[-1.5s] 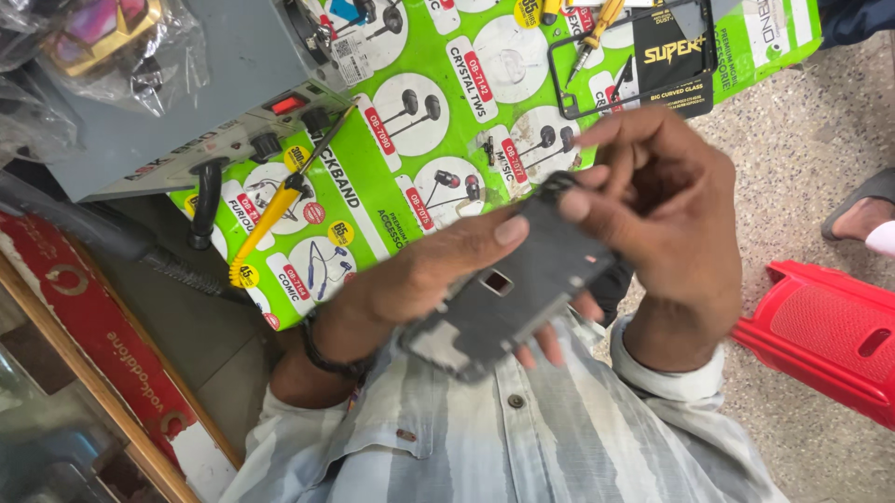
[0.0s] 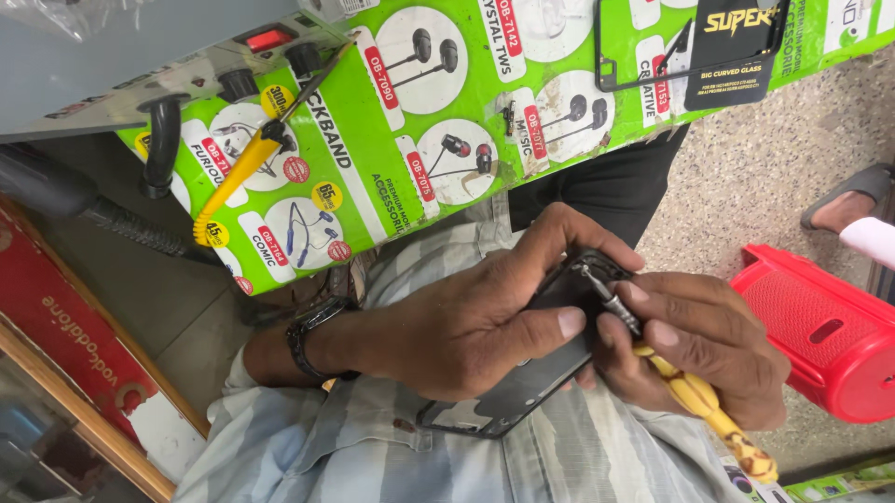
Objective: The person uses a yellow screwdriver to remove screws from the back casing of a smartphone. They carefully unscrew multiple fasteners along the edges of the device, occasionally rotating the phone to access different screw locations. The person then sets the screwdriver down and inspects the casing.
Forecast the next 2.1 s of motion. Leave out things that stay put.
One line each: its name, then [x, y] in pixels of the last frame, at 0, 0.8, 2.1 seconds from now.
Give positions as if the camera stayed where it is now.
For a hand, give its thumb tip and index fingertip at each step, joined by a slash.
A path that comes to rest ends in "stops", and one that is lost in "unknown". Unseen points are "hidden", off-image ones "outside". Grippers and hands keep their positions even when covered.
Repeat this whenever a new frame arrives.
dark gray smartphone: [524, 356] [528, 359] [499, 200]
yellow screwdriver: [681, 380] [660, 388] [730, 47]
left hand: [571, 318]/[616, 265] [546, 277]/[621, 266] [460, 57]/[539, 62]
right hand: [592, 314]/[654, 308] [600, 305]/[643, 325] [673, 44]/[672, 77]

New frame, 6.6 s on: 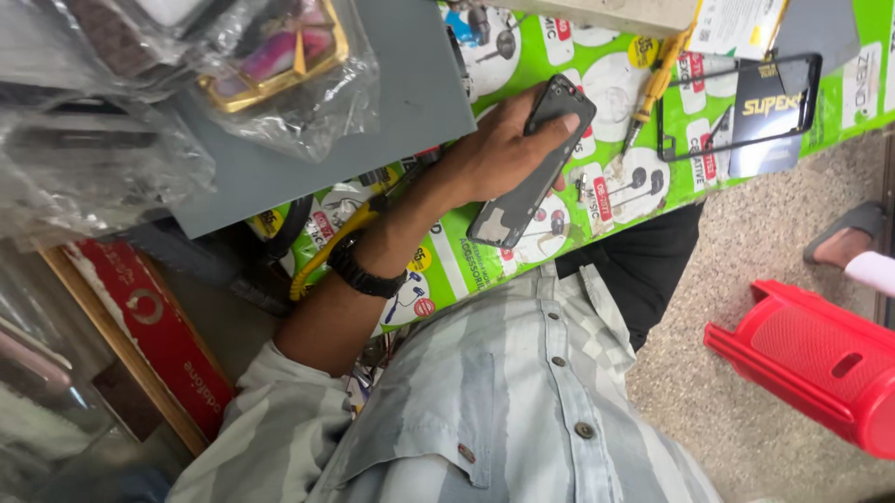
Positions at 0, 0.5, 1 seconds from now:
left hand: [575, 121]/[570, 123] [582, 114]/[581, 112] [568, 104]/[570, 99]

